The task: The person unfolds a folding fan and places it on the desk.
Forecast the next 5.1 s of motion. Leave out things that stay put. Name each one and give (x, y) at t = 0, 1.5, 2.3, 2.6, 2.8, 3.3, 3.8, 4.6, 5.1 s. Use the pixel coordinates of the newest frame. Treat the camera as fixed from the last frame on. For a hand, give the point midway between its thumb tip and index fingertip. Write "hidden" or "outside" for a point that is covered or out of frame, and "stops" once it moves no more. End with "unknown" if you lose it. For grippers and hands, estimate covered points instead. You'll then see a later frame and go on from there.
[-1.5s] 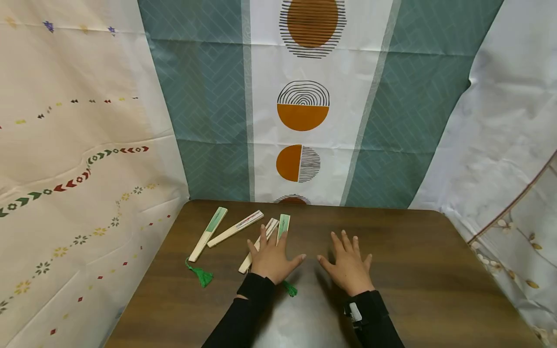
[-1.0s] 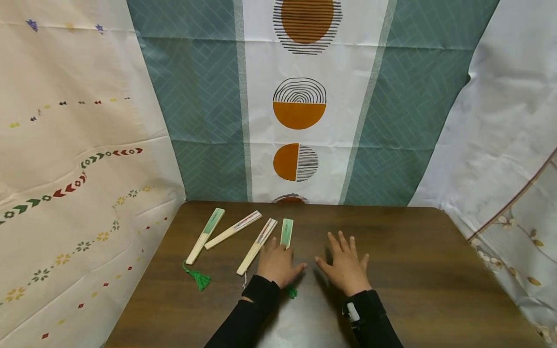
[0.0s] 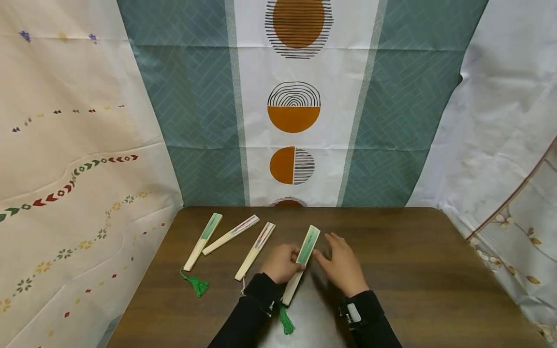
green folding fan with green tassel: (301, 264) (309, 249) (310, 246) (311, 244) (310, 244) (311, 242) (310, 238) stops
left hand: (301, 265) (309, 251) (309, 246) (308, 246) (308, 245) (306, 242) (302, 238) (298, 235) (297, 234)
right hand: (318, 243) (311, 241) (313, 237) (313, 236) (313, 236) (316, 235) (320, 234) (325, 232) (325, 231)

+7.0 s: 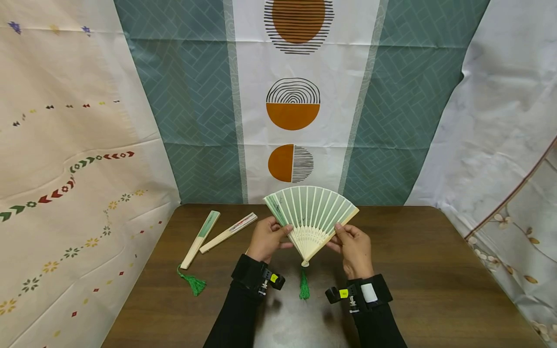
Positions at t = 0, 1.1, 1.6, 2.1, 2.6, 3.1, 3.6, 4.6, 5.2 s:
green folding fan with green tassel: (309, 222) (309, 215) (309, 211) (309, 207) (308, 206) (308, 204) (308, 200) (310, 194) (314, 190)
left hand: (289, 225) (286, 221) (283, 218) (282, 215) (281, 214) (281, 213) stops
right hand: (334, 226) (337, 224) (340, 223) (340, 220) (342, 221) (343, 220) (344, 220) (347, 219) (353, 219)

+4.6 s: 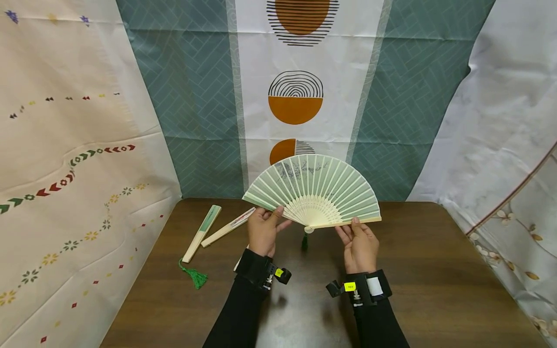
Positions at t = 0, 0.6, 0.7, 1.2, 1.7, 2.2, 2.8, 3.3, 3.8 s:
green folding fan with green tassel: (312, 190) (316, 186) (317, 186) (325, 188) (390, 202) (418, 224) (423, 227) stops
left hand: (279, 204) (281, 205) (281, 206) (287, 209) (348, 213) (377, 220) (383, 221) (383, 221) (360, 211)
right hand: (349, 216) (355, 216) (356, 217) (363, 219) (429, 237) (458, 258) (462, 266) (465, 268) unknown

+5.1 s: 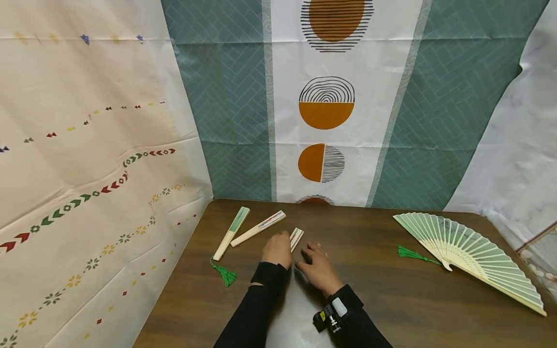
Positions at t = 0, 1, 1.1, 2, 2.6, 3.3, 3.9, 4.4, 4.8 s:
white folding fan with red blossoms: hidden (315, 247) (319, 250) (323, 253) (324, 252) (325, 246) (327, 243) (327, 239) (327, 237)

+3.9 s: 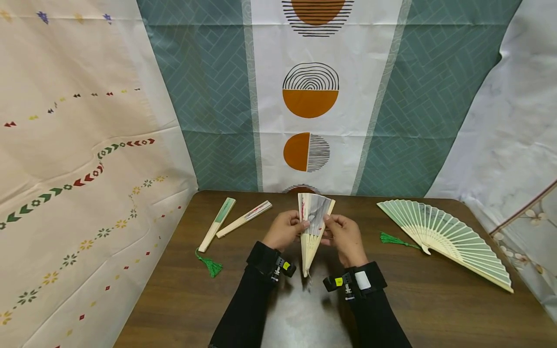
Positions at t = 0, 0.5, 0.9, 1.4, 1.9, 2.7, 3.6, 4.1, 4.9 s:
white folding fan with red blossoms: (312, 233) (312, 229) (312, 227) (313, 222) (313, 219) (312, 215) (312, 210) (312, 208) (313, 203)
left hand: (307, 224) (305, 222) (302, 219) (299, 215) (296, 212) (290, 212) (287, 207) (285, 207) (283, 206)
right hand: (322, 218) (323, 218) (327, 217) (329, 216) (333, 214) (336, 213) (340, 211) (343, 211) (346, 210)

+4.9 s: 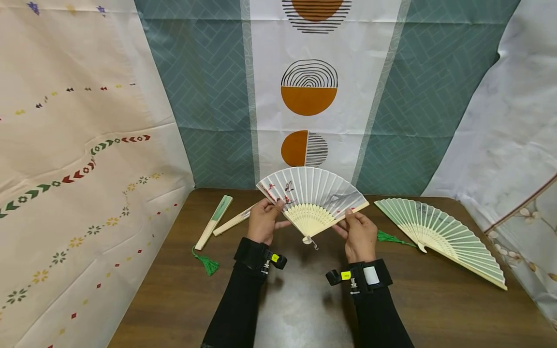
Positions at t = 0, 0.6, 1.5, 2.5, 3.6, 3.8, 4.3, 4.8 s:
white folding fan with red blossoms: (311, 201) (311, 199) (312, 194) (315, 192) (320, 184) (323, 183) (323, 184) (334, 194)
left hand: (281, 204) (281, 199) (279, 198) (280, 198) (283, 199) (283, 199) (285, 199) (292, 207)
right hand: (344, 209) (347, 209) (351, 210) (355, 209) (364, 211) (366, 213) (369, 211) (380, 226)

